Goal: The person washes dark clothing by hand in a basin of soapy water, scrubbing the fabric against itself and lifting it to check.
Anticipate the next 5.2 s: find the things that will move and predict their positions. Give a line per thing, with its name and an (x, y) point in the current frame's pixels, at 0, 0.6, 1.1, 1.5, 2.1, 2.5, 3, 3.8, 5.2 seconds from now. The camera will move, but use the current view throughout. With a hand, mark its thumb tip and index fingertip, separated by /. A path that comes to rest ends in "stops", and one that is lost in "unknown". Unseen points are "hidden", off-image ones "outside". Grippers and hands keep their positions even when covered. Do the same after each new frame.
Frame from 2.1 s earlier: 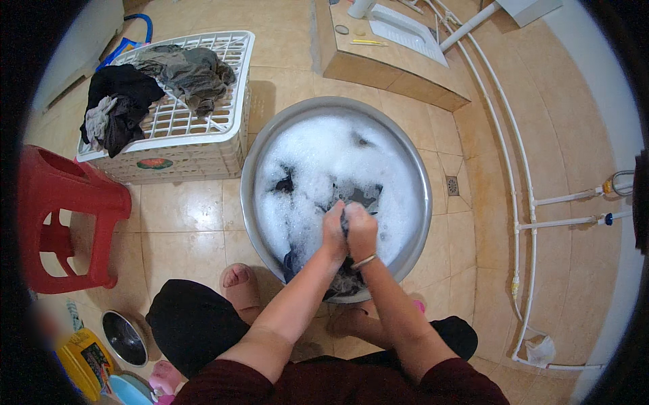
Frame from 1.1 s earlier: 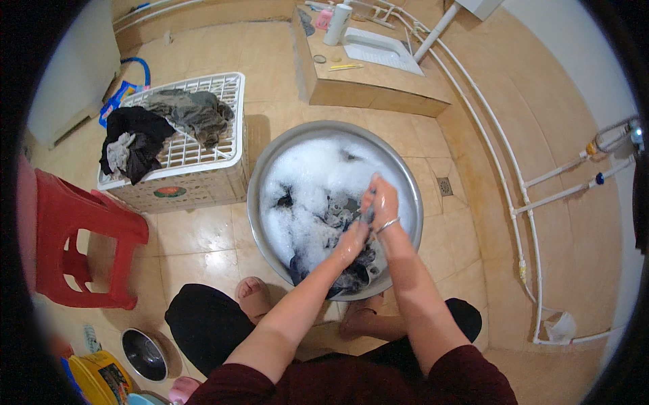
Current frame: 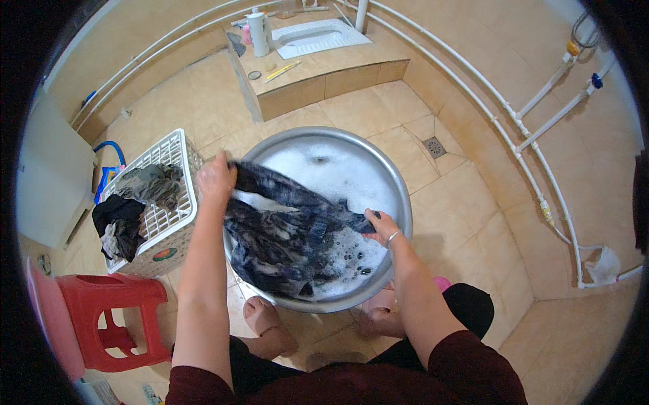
dark blue garment: (289, 231) (285, 236) (276, 233) (275, 236) (271, 236) (272, 233) (284, 229) (275, 230) (281, 232)
left hand: (233, 169)/(224, 162) (288, 243)/(285, 224) (312, 234)/(323, 237) (304, 236)/(310, 243) (310, 239)/(323, 245) (312, 235)/(322, 238) (309, 223)/(327, 222) (305, 230)/(315, 233) (307, 236)/(314, 237)
right hand: (366, 211)/(365, 214) (351, 244)/(354, 241) (309, 235)/(319, 238) (323, 234)/(326, 240) (313, 233)/(321, 238) (304, 237)/(315, 245) (349, 226)/(353, 233) (314, 231)/(319, 237) (334, 230)/(340, 230)

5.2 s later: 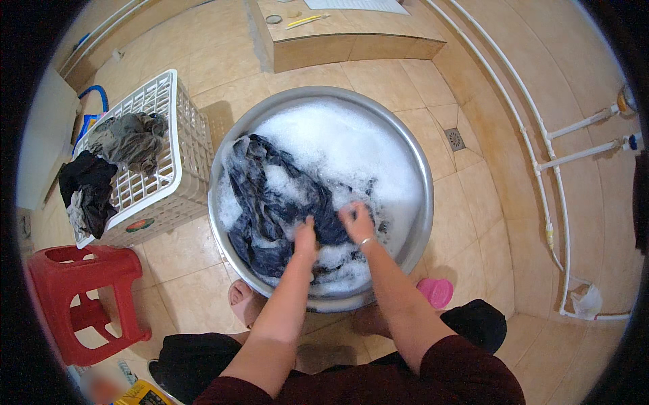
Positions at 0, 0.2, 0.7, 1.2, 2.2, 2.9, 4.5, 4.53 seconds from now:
dark blue garment: (279, 208) (281, 210) (278, 210) (269, 216) (290, 227) (293, 238) (278, 231) (279, 231)
left hand: (310, 217)/(317, 218) (316, 218)/(318, 221) (325, 213)/(337, 219) (302, 198)/(303, 195) (351, 194)/(359, 196) (383, 228)/(378, 222) (322, 221)/(337, 228) (320, 222)/(335, 228)
right hand: (342, 213)/(347, 212) (352, 219)/(356, 222) (334, 203)/(342, 207) (312, 232)/(321, 224) (356, 171)/(365, 167) (345, 212)/(350, 200) (318, 223)/(327, 223) (312, 228)/(321, 229)

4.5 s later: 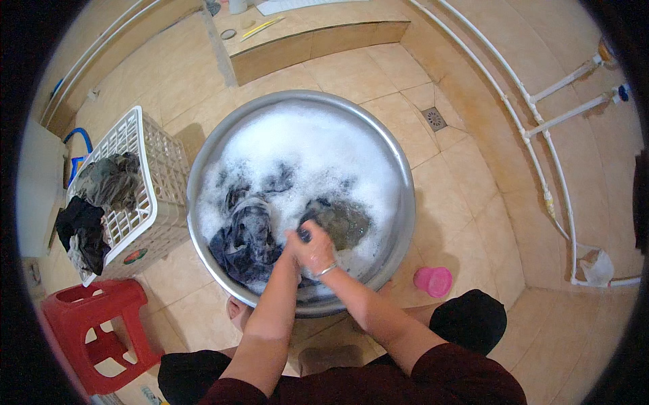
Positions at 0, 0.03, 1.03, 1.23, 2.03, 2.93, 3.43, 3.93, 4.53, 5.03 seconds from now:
left hand: (306, 225)/(322, 230) (304, 226)/(320, 230) (301, 224)/(300, 218) (301, 218)/(298, 212) (296, 230)/(299, 236) (302, 213)/(317, 217) (288, 212)/(299, 211) (282, 220)/(297, 220) (302, 232)/(300, 215) (298, 216)/(304, 215)
right hand: (296, 229)/(307, 228) (290, 234)/(301, 234) (300, 223)/(306, 229) (323, 206)/(326, 213) (339, 217)/(339, 213) (301, 217)/(309, 224) (320, 197)/(323, 201) (351, 201)/(354, 204) (364, 205)/(368, 207) (319, 202)/(322, 206)

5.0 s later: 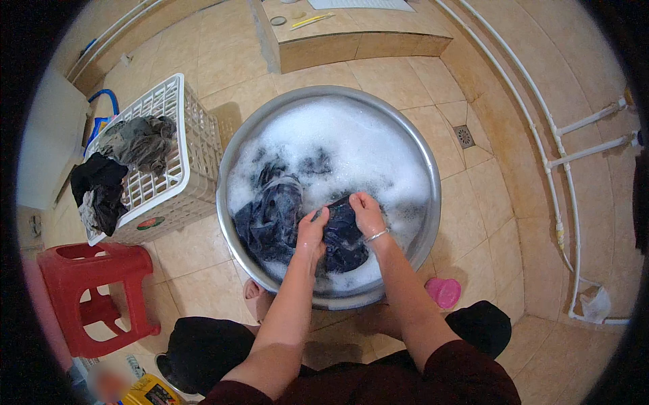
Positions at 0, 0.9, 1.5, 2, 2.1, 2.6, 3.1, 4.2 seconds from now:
black garment: (316, 162) (316, 162) (331, 182) stops
left hand: (328, 208)/(333, 208) (314, 208)/(332, 214) (339, 220)/(342, 223) (324, 209)/(332, 209) (327, 208)/(335, 208) (336, 205)/(342, 206) (314, 204)/(330, 211) (334, 214)/(345, 220)
right hand: (349, 197)/(350, 202) (392, 199)/(401, 200) (324, 160)/(324, 156) (366, 199)/(361, 206) (348, 195)/(346, 201) (337, 195)/(339, 205) (373, 199)/(370, 210) (459, 264)/(461, 273)

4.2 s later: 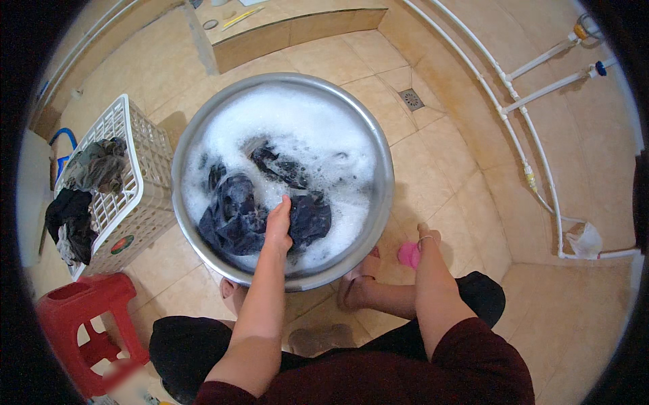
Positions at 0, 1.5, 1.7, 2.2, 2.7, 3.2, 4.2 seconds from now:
dark blue garment: (259, 218) (263, 211) (255, 217) (256, 215) (243, 220) (249, 214) (234, 233)
small pink plastic container: (410, 255) (418, 245) (410, 247) stops
right hand: (428, 225)/(433, 233) (433, 211)/(427, 221) (382, 178)/(376, 188) (307, 184)/(315, 186) (275, 198)/(279, 197) (289, 173)/(293, 171) (271, 187)/(272, 187)

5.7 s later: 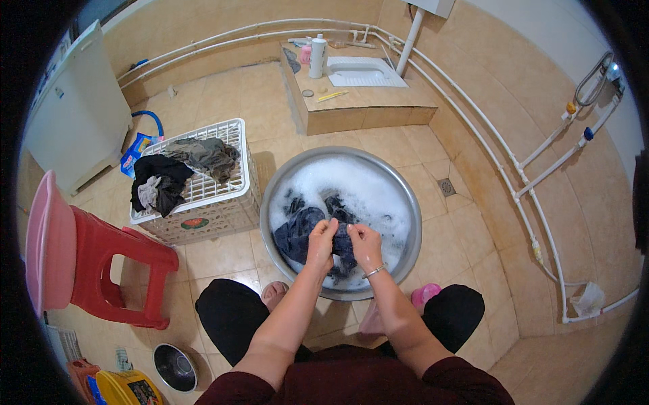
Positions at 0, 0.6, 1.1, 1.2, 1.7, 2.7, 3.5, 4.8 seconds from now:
left hand: (334, 219)/(334, 229) (315, 212)/(328, 217) (335, 215)/(343, 225) (330, 209)/(341, 219) (325, 212)/(333, 222) (338, 220)/(348, 230) (341, 227)/(349, 227) (351, 251)/(350, 259)
right hand: (351, 225)/(353, 232) (360, 205)/(365, 208) (333, 218)/(342, 220) (339, 213)/(346, 221) (332, 219)/(338, 226) (349, 222)/(350, 227) (350, 215)/(354, 212) (359, 244)/(365, 240)

